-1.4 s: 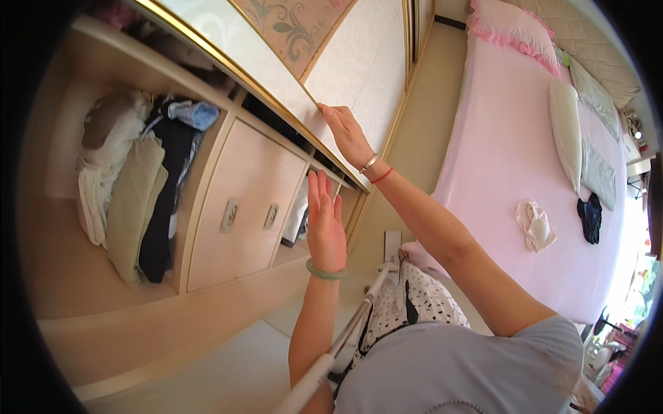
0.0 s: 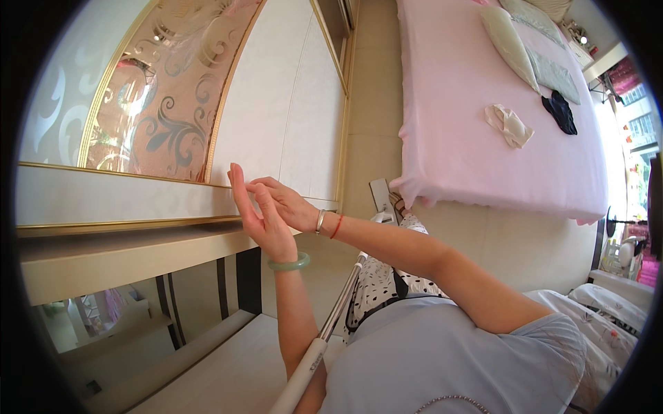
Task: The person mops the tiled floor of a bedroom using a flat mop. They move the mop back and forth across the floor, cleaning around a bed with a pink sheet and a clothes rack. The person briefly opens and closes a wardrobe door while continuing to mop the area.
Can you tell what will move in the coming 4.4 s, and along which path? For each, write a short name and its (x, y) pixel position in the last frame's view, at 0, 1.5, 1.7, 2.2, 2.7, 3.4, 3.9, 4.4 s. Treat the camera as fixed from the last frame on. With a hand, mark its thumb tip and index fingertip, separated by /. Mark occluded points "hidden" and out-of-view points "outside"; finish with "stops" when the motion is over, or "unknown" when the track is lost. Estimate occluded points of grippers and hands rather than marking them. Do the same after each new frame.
white flat mop: (343, 298) (333, 265) (330, 255) (353, 165) (377, 99) (350, 16) outside outside
left hand: (257, 186)/(236, 166) (330, 319)/(321, 306) (329, 315)/(316, 311) (344, 231)/(331, 236) (361, 164)/(352, 176) (348, 48)/(341, 52) (355, 3)/(351, 4) outside
right hand: (259, 199)/(246, 188) (347, 253)/(347, 250) (338, 243)/(341, 239) (342, 194)/(352, 193) (358, 165)/(361, 163) (350, 78)/(353, 78) (351, 37)/(353, 35) outside

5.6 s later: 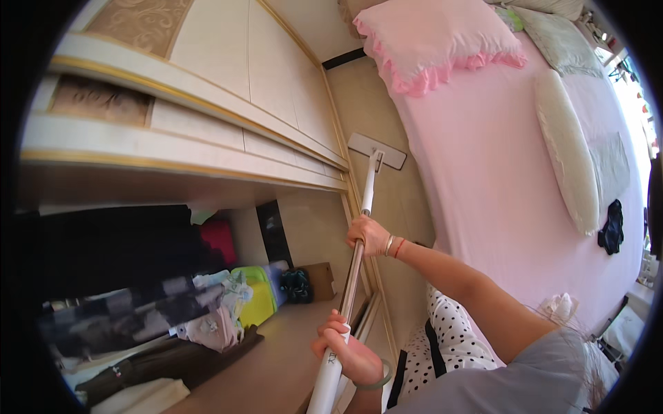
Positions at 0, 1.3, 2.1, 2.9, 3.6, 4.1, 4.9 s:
white flat mop: (356, 261) (388, 413) outside outside outside outside outside
left hand: (329, 331)/(333, 337) outside outside outside outside outside outside
right hand: (353, 246)/(359, 245) (393, 379)/(391, 381) (398, 391)/(401, 393) (409, 412)/(411, 411) (404, 392)/(405, 393) (413, 398)/(413, 399) (412, 413)/(415, 412)

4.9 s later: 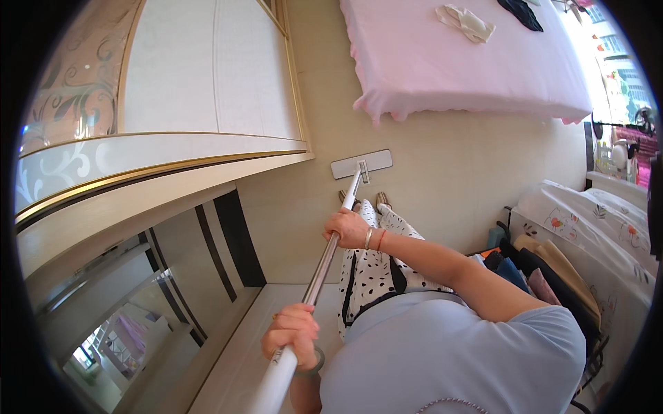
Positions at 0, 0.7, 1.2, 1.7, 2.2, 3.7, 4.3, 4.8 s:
white flat mop: (328, 254) (359, 243) (250, 307) (296, 288) (384, 240) (422, 222) (294, 281) (272, 295)
left hand: (301, 330)/(299, 337) (339, 300)/(327, 303) (228, 370)/(225, 369) (261, 350)/(257, 352) (369, 282)/(359, 285) (418, 260)/(409, 262) (259, 338)/(251, 343) (232, 361)/(235, 361)
right hand: (328, 237)/(334, 236) (368, 222)/(369, 221) (261, 291)/(263, 288) (310, 269)/(308, 268) (396, 215)/(398, 215) (426, 198)/(428, 197) (306, 262)/(305, 259) (285, 281)/(288, 279)

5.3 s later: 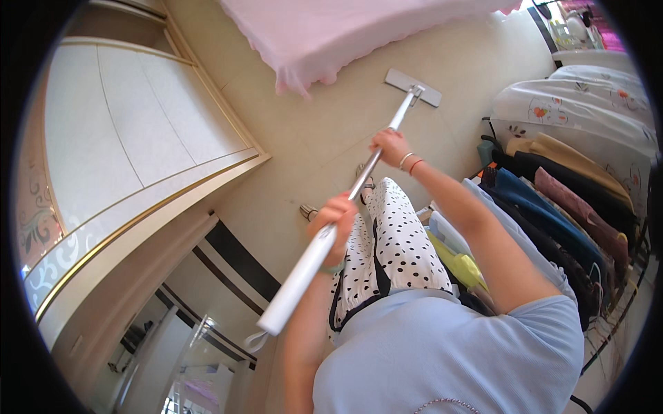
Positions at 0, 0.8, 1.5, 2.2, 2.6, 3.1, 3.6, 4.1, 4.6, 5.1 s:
white flat mop: (366, 174) (268, 284) (287, 285) (398, 250) (350, 279) (267, 314) (306, 303) (391, 228) (302, 272) (230, 319)
left hand: (352, 214)/(345, 221) (234, 346)/(231, 349) (253, 356)/(254, 356) (393, 295)/(387, 301) (336, 336)/(330, 341) (260, 390)/(254, 391) (306, 383)/(293, 383) (388, 275)/(385, 279) (278, 331)/(273, 335) (209, 381)/(203, 380)
right hand: (374, 150)/(374, 148) (280, 258)/(281, 258) (299, 258)/(300, 256) (402, 215)/(406, 219) (357, 239)/(361, 244) (261, 288)/(269, 285) (309, 272)/(309, 269) (398, 196)/(398, 197) (316, 241)/(313, 239) (238, 299)/(242, 295)

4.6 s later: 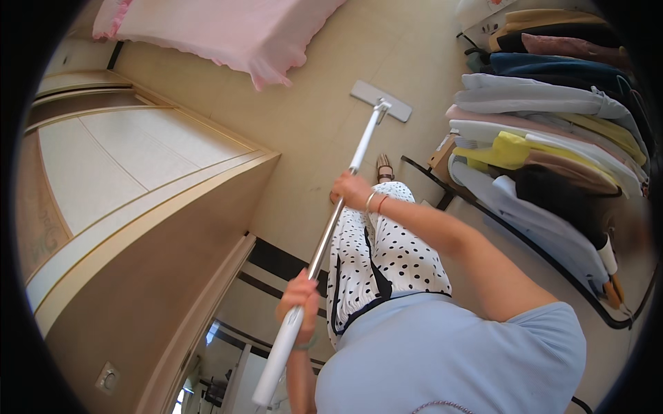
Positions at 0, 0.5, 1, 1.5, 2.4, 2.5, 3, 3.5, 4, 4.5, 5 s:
white flat mop: (330, 226) (269, 310) (363, 195) (378, 197) (368, 248) (372, 243) (373, 208) (420, 125) (432, 61) (438, 12) outside
left hand: (314, 294)/(309, 301) (251, 384)/(246, 385) (347, 257)/(343, 261) (370, 255)/(365, 261) (391, 366)/(375, 356) (397, 346)/(382, 342) (389, 268)/(379, 281) (456, 158)/(448, 172) (476, 61)/(466, 70) outside outside
right hand: (340, 199)/(336, 198) (280, 291)/(283, 286) (373, 172)/(368, 171) (379, 168)/(383, 169) (340, 196)/(351, 199) (347, 191)/(360, 192) (362, 170)/(365, 171) (396, 105)/(398, 110) (407, 59)/(410, 60) (416, 19)/(417, 20) outside

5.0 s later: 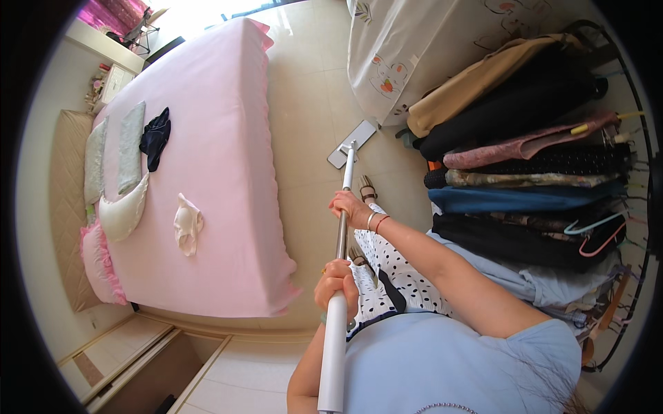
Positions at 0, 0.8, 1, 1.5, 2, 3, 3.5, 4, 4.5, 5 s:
white flat mop: (342, 234) (336, 103) (331, 84) (323, 39) (306, 6) outside outside outside outside (248, 20)
left hand: (349, 273)/(346, 286) (340, 86)/(341, 93) (330, 60)/(332, 68) (330, 16)/(324, 14) outside outside outside outside outside outside
right hand: (333, 210)/(336, 210) (329, 113)/(327, 112) (325, 97)/(325, 97) (324, 55)/(325, 55) (311, 25)/(310, 24) outside outside outside (255, 15)/(256, 12) (266, 46)/(267, 45)

